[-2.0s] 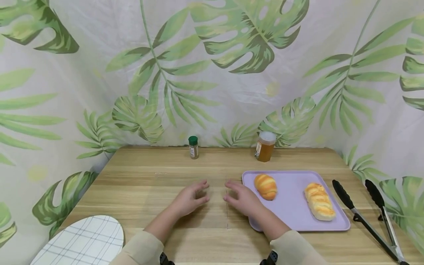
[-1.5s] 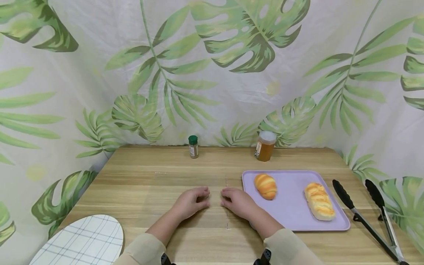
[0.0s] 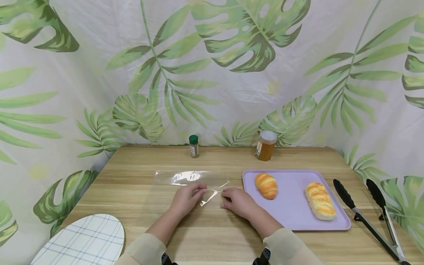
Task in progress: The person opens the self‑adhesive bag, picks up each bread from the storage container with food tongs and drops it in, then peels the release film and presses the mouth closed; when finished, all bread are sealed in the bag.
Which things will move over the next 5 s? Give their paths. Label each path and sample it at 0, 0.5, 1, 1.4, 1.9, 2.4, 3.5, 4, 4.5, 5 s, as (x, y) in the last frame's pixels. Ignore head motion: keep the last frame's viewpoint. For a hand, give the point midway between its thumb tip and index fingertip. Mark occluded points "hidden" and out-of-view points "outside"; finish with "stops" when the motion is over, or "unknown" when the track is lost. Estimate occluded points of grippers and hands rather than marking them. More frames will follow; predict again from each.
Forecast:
black-tipped metal food tongs: (374, 219) (374, 219) (374, 219) (374, 219) (374, 219) (374, 219) (379, 221) (367, 225) (351, 236) (348, 237)
left hand: (199, 188) (195, 180) (192, 182) stops
right hand: (213, 198) (213, 199) (214, 199) (225, 189) (271, 184) (348, 199) (365, 218) (356, 224) (341, 238) (337, 241)

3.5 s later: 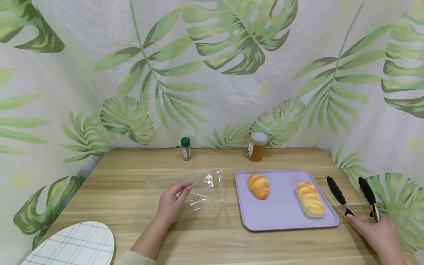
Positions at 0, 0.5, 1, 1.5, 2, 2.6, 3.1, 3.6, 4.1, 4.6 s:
clear plastic self-adhesive bag: (182, 198) (183, 198) (182, 198) (182, 198) (183, 198) (182, 199) (183, 199) (188, 200) (194, 202) (194, 203)
long rectangular striped bread: (310, 199) (310, 199) (310, 199) (310, 199) (311, 199) (292, 184) (243, 188) (218, 196) (200, 206) (193, 205)
black-tipped metal food tongs: (364, 216) (354, 220) (339, 232) (336, 233) (338, 236) (324, 219) (284, 204) (257, 200) (238, 203) (231, 204)
left hand: (185, 185) (185, 185) (185, 185) (185, 185) (186, 186) (187, 187) (189, 188) (190, 190) (196, 191) (198, 192)
right hand: (352, 214) (343, 220) (330, 234) (327, 237) (328, 240) (314, 219) (275, 204) (251, 199) (231, 201) (223, 202)

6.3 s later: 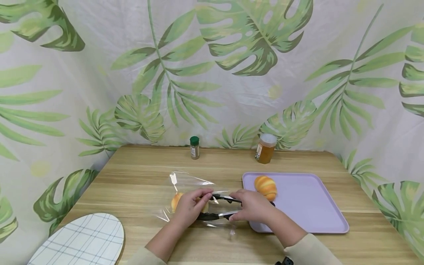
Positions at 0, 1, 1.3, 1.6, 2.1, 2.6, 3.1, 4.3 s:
small croissant-shaped bread: (266, 188) (266, 188) (266, 188) (266, 188) (266, 188) (269, 186) (259, 190) (220, 197)
black-tipped metal food tongs: (229, 208) (289, 210) (300, 212) (298, 214) (291, 215) (297, 214) (297, 214) (256, 207)
right hand: (222, 205) (280, 210) (293, 213) (290, 214) (283, 215) (289, 214) (291, 217) (249, 209)

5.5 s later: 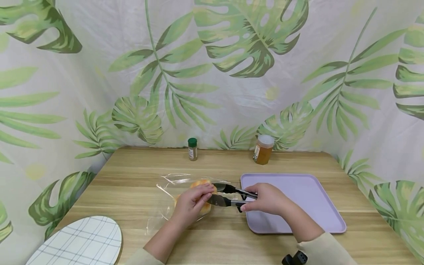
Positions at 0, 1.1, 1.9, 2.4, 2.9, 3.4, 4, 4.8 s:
black-tipped metal food tongs: (241, 199) (295, 202) (369, 215) (365, 215) (367, 218) stops
right hand: (234, 198) (288, 201) (361, 212) (356, 212) (360, 209) (318, 194) (230, 214) (217, 205)

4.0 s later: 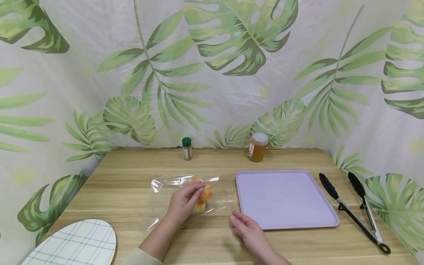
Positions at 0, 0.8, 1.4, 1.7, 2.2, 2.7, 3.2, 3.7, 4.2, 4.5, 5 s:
clear plastic self-adhesive bag: (191, 201) (192, 201) (190, 204) (195, 212) (198, 216) (202, 218) (206, 217) (210, 217) (213, 218) (216, 211) (216, 189)
long rectangular striped bread: (190, 205) (190, 205) (194, 211) (201, 214) (204, 219) (208, 219) (211, 220) (213, 221) (216, 222) (220, 214) (219, 190)
small croissant-shaped bread: (201, 191) (201, 191) (202, 191) (204, 192) (210, 197) (214, 198) (216, 199) (217, 201) (216, 199) (212, 194) (206, 180)
left hand: (197, 187) (198, 188) (196, 187) (198, 187) (203, 188) (196, 184) (212, 178) (226, 189) (217, 180) (203, 170) (186, 158)
right hand: (225, 212) (212, 204) (215, 199) (219, 192) (227, 200) (236, 206) (240, 209) (240, 208) (244, 202) (243, 187) (240, 164)

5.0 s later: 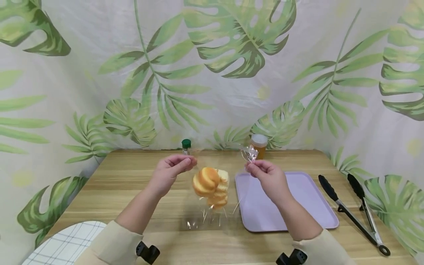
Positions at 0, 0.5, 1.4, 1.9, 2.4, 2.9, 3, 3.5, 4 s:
long rectangular striped bread: (219, 191) (216, 196) (217, 204) (219, 206) stops
small croissant-shaped bread: (206, 181) (210, 180) (210, 189) (212, 193) (213, 194) stops
left hand: (185, 160) (177, 149) (174, 157) (173, 159) (176, 159) (177, 157) (177, 157) (179, 158) (182, 159)
right hand: (240, 165) (243, 154) (241, 159) (242, 161) (244, 163) (245, 150) (240, 147) (179, 157) (178, 156)

